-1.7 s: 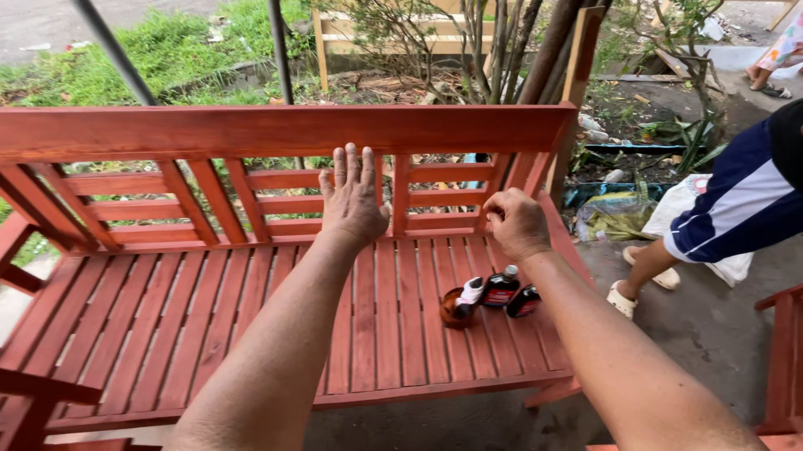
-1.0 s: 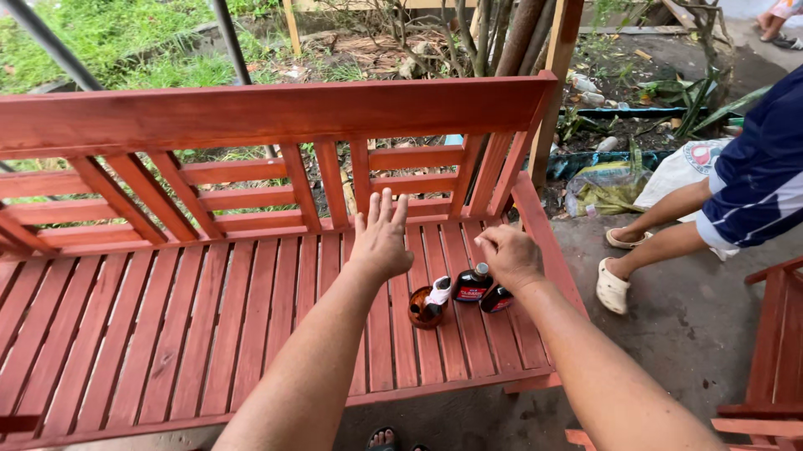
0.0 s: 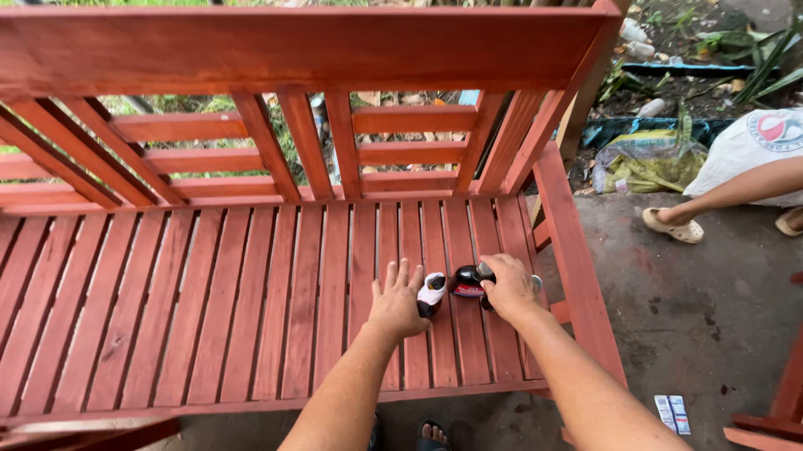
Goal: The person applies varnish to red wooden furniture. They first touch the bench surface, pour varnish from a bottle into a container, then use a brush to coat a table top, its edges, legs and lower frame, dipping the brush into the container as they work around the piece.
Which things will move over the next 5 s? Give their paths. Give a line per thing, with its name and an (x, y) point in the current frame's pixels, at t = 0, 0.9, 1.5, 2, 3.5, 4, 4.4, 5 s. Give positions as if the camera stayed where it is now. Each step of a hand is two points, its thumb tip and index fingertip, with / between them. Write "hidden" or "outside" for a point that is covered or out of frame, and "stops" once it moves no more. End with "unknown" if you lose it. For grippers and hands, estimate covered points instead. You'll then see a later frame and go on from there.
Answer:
flat amber varnish bottle with red and blue label: (469, 282) (474, 273) (480, 247) (483, 280) (462, 320) (453, 331) (447, 343) (444, 343)
silver bottle cap: (484, 268) (492, 264) (487, 203) hidden (449, 285) (419, 272) (405, 273) (409, 273)
left hand: (428, 329)/(420, 262) (464, 301)/(457, 245) (482, 257)/(470, 225) (518, 215)/(521, 203) (444, 295)/(450, 277) (423, 281)/(420, 263) (407, 284)/(408, 266) (410, 282)/(411, 266)
right hand: (481, 281)/(480, 253) (484, 278)/(486, 259) (488, 253)/(508, 183) (468, 297)/(466, 257) (446, 331)/(462, 302) (445, 348)/(456, 321) (442, 361)/(450, 331) (447, 366)/(451, 339)

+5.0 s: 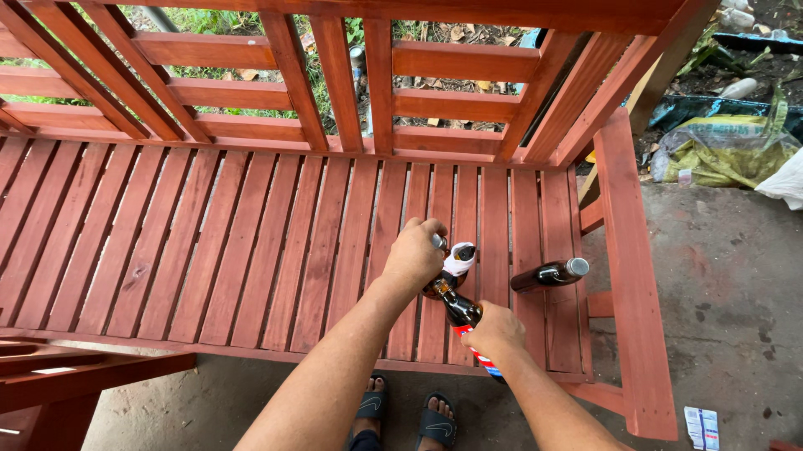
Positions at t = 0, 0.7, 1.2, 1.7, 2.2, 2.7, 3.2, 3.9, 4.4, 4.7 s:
flat amber varnish bottle with red and blue label: (467, 318) (467, 319) (467, 320) (466, 314) (466, 300) (473, 296) (482, 283) (500, 249) (508, 245) (490, 227)
silver bottle cap: (439, 242) (439, 247) (437, 248) (444, 251) (451, 254) (459, 257) (476, 245) (502, 201) (515, 211) (508, 211)
left hand: (438, 251)/(442, 234) (437, 254)/(442, 239) (443, 255)/(439, 242) (441, 256)/(442, 248) (448, 274)/(446, 260) (465, 274)/(475, 263) (473, 258)/(470, 242) (467, 256)/(470, 185) (449, 297)/(439, 224) (447, 308)/(440, 238)
right hand: (467, 341)/(475, 315) (467, 342)/(475, 317) (466, 341)/(475, 318) (464, 338)/(475, 308) (455, 315)/(468, 290) (458, 307)/(475, 279) (460, 292)/(482, 267) (486, 252)/(511, 226) (495, 250)/(520, 232) (483, 240)/(502, 220)

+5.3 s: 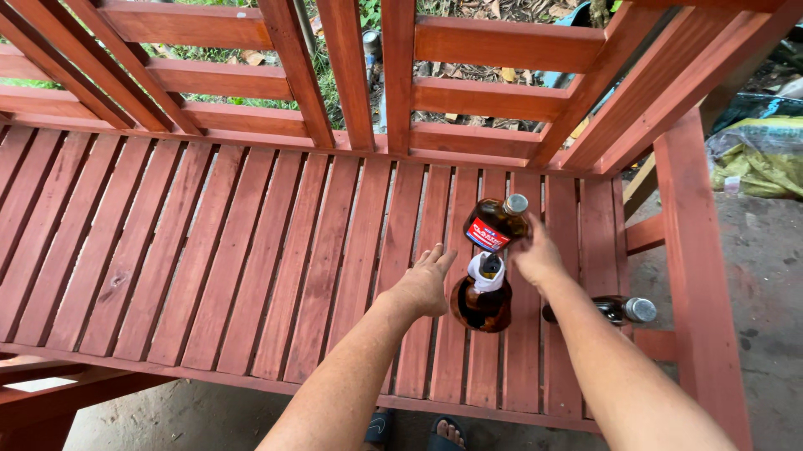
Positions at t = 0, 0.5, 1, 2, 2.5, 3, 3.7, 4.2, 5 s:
round varnish-stained container: (482, 303) (503, 321) (725, 380) hidden hidden hidden hidden hidden hidden
black-handled brush wrapped in white cloth: (486, 272) (492, 280) (633, 281) hidden hidden hidden hidden hidden hidden
left hand: (440, 303)/(454, 245) (466, 318)/(463, 288) (543, 348)/(560, 257) outside outside outside outside outside outside
right hand: (507, 248)/(526, 203) (479, 344)/(489, 277) (550, 345)/(603, 279) outside unknown

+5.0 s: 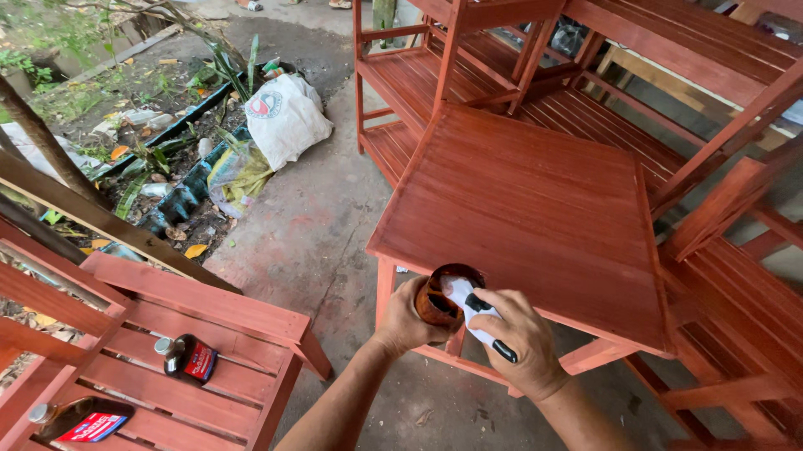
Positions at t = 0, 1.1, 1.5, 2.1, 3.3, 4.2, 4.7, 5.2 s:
round varnish-stained container: (448, 296) (410, 293) (404, 308) (395, 306) (351, 284) (390, 280) (476, 293) (509, 298)
black-handled brush wrapped in white cloth: (474, 309) (463, 290) (408, 322) (463, 309) (441, 310) (495, 318) (628, 375) (711, 424)
left hand: (457, 325)/(438, 281) (408, 329)/(407, 280) (392, 350)/(403, 295) (384, 343)/(399, 288) (357, 311)/(343, 267) (395, 312)/(385, 268) (482, 328)/(470, 277) (515, 331)/(501, 281)
right hand: (478, 329)/(472, 320) (471, 305)/(475, 293) (415, 345)/(399, 326) (476, 321)/(485, 311) (444, 320)/(456, 312) (496, 330)/(505, 325) (630, 388)/(646, 387) (718, 433)/(740, 439)

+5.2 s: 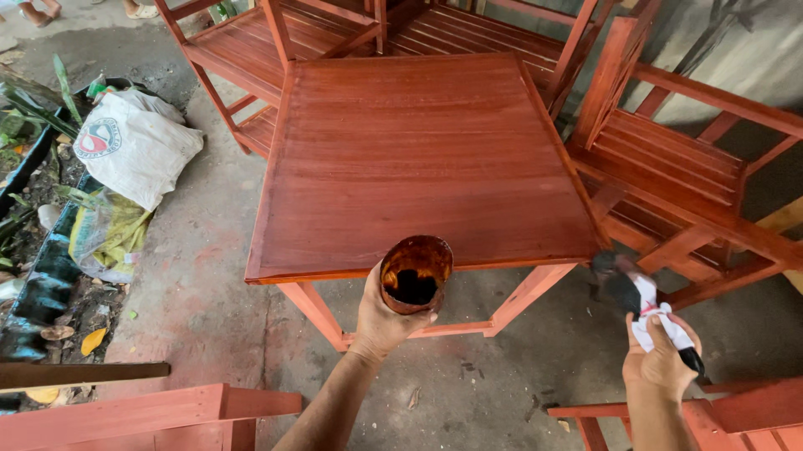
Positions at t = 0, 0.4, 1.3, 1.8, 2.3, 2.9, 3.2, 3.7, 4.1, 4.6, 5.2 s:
round varnish-stained container: (415, 276) (384, 282) (183, 306) (198, 303) (353, 281) (426, 258) (402, 255) (427, 235) (391, 224) (237, 198) (158, 188)
black-handled brush wrapped in white cloth: (647, 311) (635, 305) (308, 322) (310, 317) (511, 298) (642, 316) (640, 326) (580, 322) (647, 263) (392, 274) (275, 259)
left hand: (433, 311)/(402, 259) (406, 323)/(374, 266) (214, 346)/(173, 297) (230, 343)/(186, 295) (379, 323)/(341, 264) (449, 300)/(414, 243) (427, 296)/(390, 241) (452, 277)/(414, 223) (419, 263)/(370, 208) (271, 237)/(226, 187) (196, 225)/(151, 179)
right hand: (655, 318)/(674, 314) (633, 304)/(656, 305) (298, 332)/(302, 323) (311, 331)/(310, 321) (511, 312)/(521, 304) (643, 321)/(661, 322) (641, 328)/(662, 332) (589, 327)/(604, 323) (638, 270)/(647, 259) (390, 281)/(391, 268) (268, 257)/(274, 252)

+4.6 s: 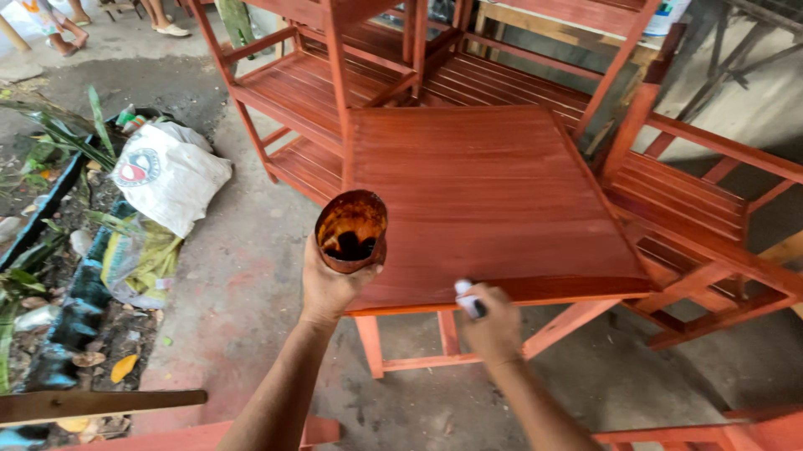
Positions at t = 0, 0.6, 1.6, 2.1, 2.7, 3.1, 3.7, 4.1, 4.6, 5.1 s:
round varnish-stained container: (350, 232) (284, 223) (464, 192) (364, 186) (289, 185) (370, 170) (439, 167) (375, 168) (280, 182) (284, 183)
black-handled brush wrapped in white cloth: (468, 298) (362, 284) (680, 276) (499, 264) (361, 263) (521, 257) (660, 257) (548, 238) (356, 269) (378, 262)
left hand: (378, 265)/(340, 222) (315, 255)/(276, 214) (491, 225)/(445, 183) (392, 218)/(353, 176) (320, 216)/(280, 180) (397, 201)/(360, 159) (462, 196)/(421, 158) (402, 198)/(367, 160) (314, 212)/(272, 179) (315, 211)/(271, 177)
right hand: (465, 305)/(468, 293) (355, 283)/(361, 278) (683, 275)/(689, 268) (494, 269)/(499, 259) (362, 270)/(365, 263) (522, 260)/(527, 254) (661, 256)/(668, 250) (545, 240)/(548, 236) (354, 276)/(352, 270) (380, 263)/(383, 259)

